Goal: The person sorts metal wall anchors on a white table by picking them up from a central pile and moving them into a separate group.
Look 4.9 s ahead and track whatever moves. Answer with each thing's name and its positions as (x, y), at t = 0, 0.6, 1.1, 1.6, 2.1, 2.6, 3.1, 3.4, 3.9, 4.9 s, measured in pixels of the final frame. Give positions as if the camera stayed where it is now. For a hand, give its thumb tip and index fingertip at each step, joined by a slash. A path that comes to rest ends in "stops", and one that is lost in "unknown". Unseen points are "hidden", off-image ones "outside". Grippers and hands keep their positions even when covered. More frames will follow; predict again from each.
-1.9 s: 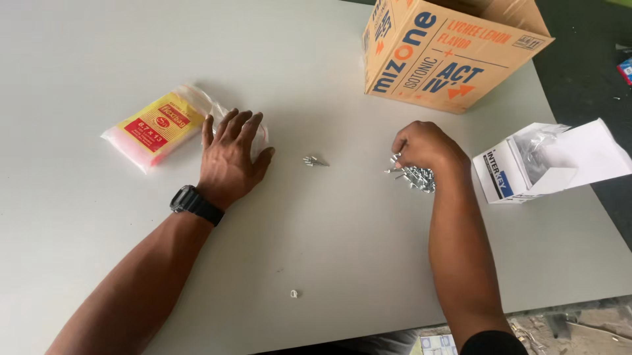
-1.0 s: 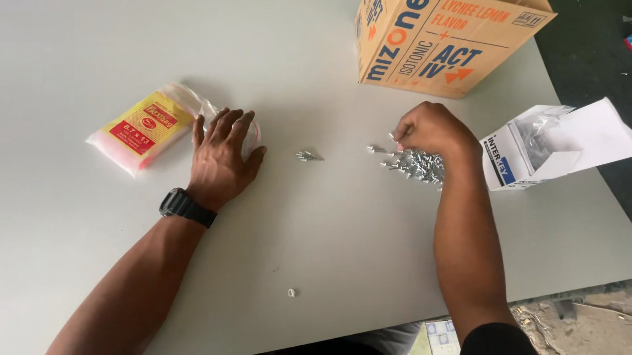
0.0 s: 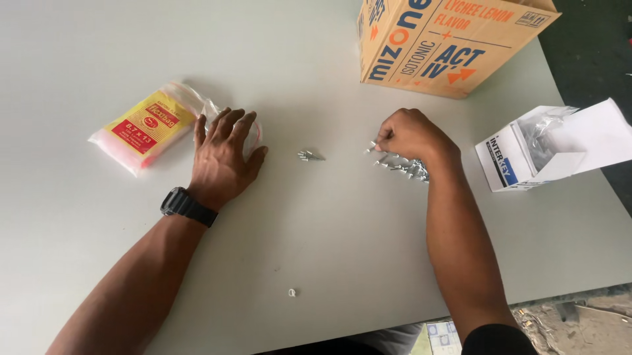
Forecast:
small bunch of metal screws: (372, 147) (375, 145) (376, 147) (371, 137) (375, 134) (376, 135) (372, 137) (370, 137) (365, 137) (313, 149)
left hand: (265, 152)/(252, 114) (264, 152)/(253, 115) (264, 152)/(253, 115) (264, 152)/(253, 115) (264, 152)/(253, 115) (263, 152)/(252, 115) (264, 153)/(253, 116) (264, 152)/(253, 115) (264, 152)/(253, 115) (269, 164)/(265, 118)
right hand: (380, 145)/(380, 149) (406, 156)/(401, 153) (393, 153)/(388, 151) (391, 155)/(381, 147) (385, 144)/(381, 142) (387, 148)/(384, 139) (385, 161)/(377, 137) (379, 158)/(370, 135) (370, 144)/(366, 137) (307, 165)/(311, 144)

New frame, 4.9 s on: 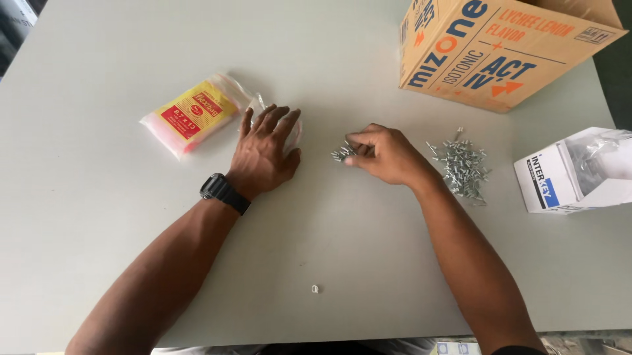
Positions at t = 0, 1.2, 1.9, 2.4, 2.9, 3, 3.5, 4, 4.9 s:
small bunch of metal screws: (347, 150) (324, 142) hidden hidden hidden hidden hidden hidden hidden
small bunch of metal screws: hidden hidden hidden (440, 143) (429, 147) (430, 148) (386, 148) (393, 151) (393, 151)
left hand: (303, 160)/(304, 115) (287, 150)/(287, 101) (346, 169)/(355, 139) (322, 149)/(331, 137) (339, 163)/(343, 147) (339, 159)/(340, 147) (328, 152)/(334, 144) (327, 152)/(334, 132) (327, 154)/(335, 134)
right hand: (340, 165)/(345, 144) (322, 142)/(317, 151) (412, 131)/(409, 113) (444, 151)/(437, 147) (432, 149)/(428, 144) (430, 145)/(427, 143) (400, 147)/(392, 128) (420, 166)/(423, 170) (424, 177)/(421, 174)

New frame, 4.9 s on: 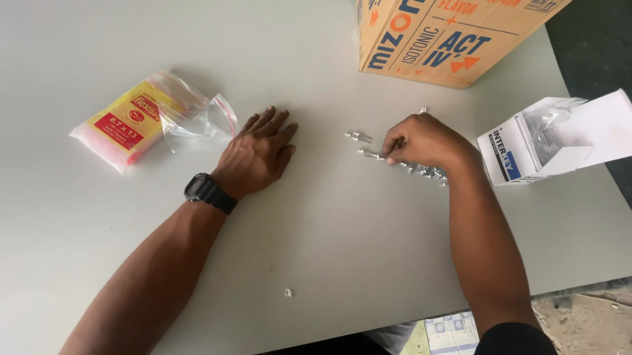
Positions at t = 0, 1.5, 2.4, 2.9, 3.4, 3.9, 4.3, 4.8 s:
small bunch of metal screws: (359, 138) (343, 146) (297, 132) hidden hidden hidden hidden hidden
small bunch of metal screws: hidden hidden hidden hidden (410, 165) (385, 154) stops
left hand: (291, 149)/(297, 127) (303, 181)/(303, 116) (300, 174)/(283, 96) (297, 154)/(304, 138) stops
right hand: (393, 163)/(390, 159) (342, 159)/(339, 152) (292, 139)/(289, 123) (413, 168)/(406, 158) (415, 168)/(407, 164) (385, 156)/(380, 143) (393, 145)/(387, 126) (401, 138)/(401, 120)

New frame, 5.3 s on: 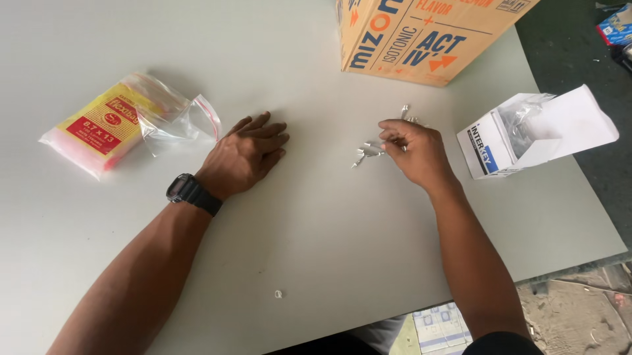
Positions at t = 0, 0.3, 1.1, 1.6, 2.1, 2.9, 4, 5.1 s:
small bunch of metal screws: (368, 150) (369, 152) (361, 148) (359, 147) (358, 145) (362, 150) (351, 157) hidden
left hand: (281, 153)/(288, 141) (281, 154)/(288, 141) (281, 153)/(288, 140) (281, 153)/(289, 140) (281, 155)/(289, 140) (283, 166)/(279, 110) (233, 101)/(249, 82) (284, 165)/(271, 114)
right hand: (385, 150)/(376, 129) (382, 153)/(369, 133) (371, 150)/(362, 131) (370, 145)/(366, 127) (375, 154)/(364, 132) (367, 169)/(363, 137) (360, 165)/(354, 152) (271, 136)/(278, 124)

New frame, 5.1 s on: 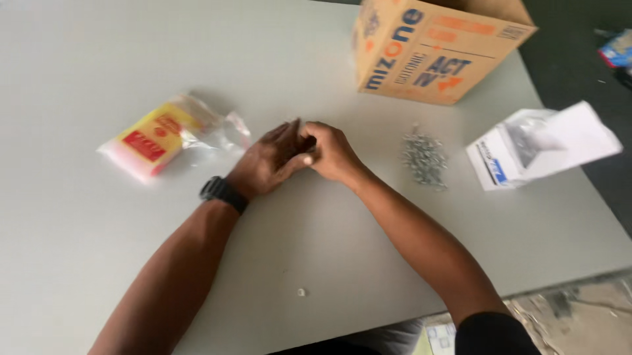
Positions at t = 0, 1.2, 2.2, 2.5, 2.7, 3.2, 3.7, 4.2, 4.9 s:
small bunch of metal screws: hidden hidden (391, 143) (378, 150) (377, 153) (381, 155) (372, 154) (385, 156) (380, 154)
left hand: (303, 174)/(292, 128) (297, 159)/(307, 147) stops
right hand: (291, 148)/(297, 138) (416, 148)/(410, 144) (393, 147)/(388, 144) (382, 153)/(374, 147) (391, 148)/(383, 141) (390, 155)/(384, 150) (386, 160)/(374, 150) (388, 168)/(375, 153) (389, 173)/(386, 162)

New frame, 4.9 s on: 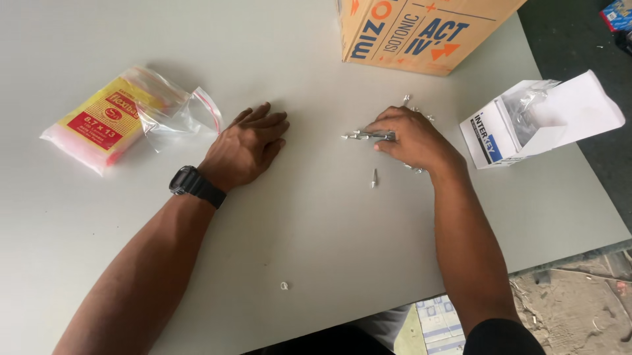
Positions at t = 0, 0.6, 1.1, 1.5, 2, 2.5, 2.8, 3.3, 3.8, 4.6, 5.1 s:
small bunch of metal screws: (371, 135) (358, 137) (366, 137) (352, 138) (325, 143) hidden hidden hidden hidden hidden hidden
small bunch of metal screws: hidden hidden hidden hidden hidden hidden hidden (389, 123) (380, 132) (379, 126) (372, 124)
single metal screw: (374, 178) (362, 171) hidden hidden hidden hidden hidden hidden hidden hidden hidden
left hand: (283, 144)/(292, 129) (283, 142)/(292, 129) (284, 143)/(291, 128) (282, 144)/(291, 123) (304, 185)/(286, 94) (295, 168)/(276, 95) (281, 149)/(284, 128) (287, 146)/(292, 134) stops
right hand: (381, 155)/(378, 144) (377, 177)/(379, 162) (372, 146)/(364, 133) (358, 142)/(350, 135) (328, 153)/(325, 142) (282, 125)/(281, 109) (348, 95)/(349, 85) (393, 127)/(389, 125) (399, 117)/(391, 110) (388, 125)/(383, 123) (379, 130)/(370, 125)

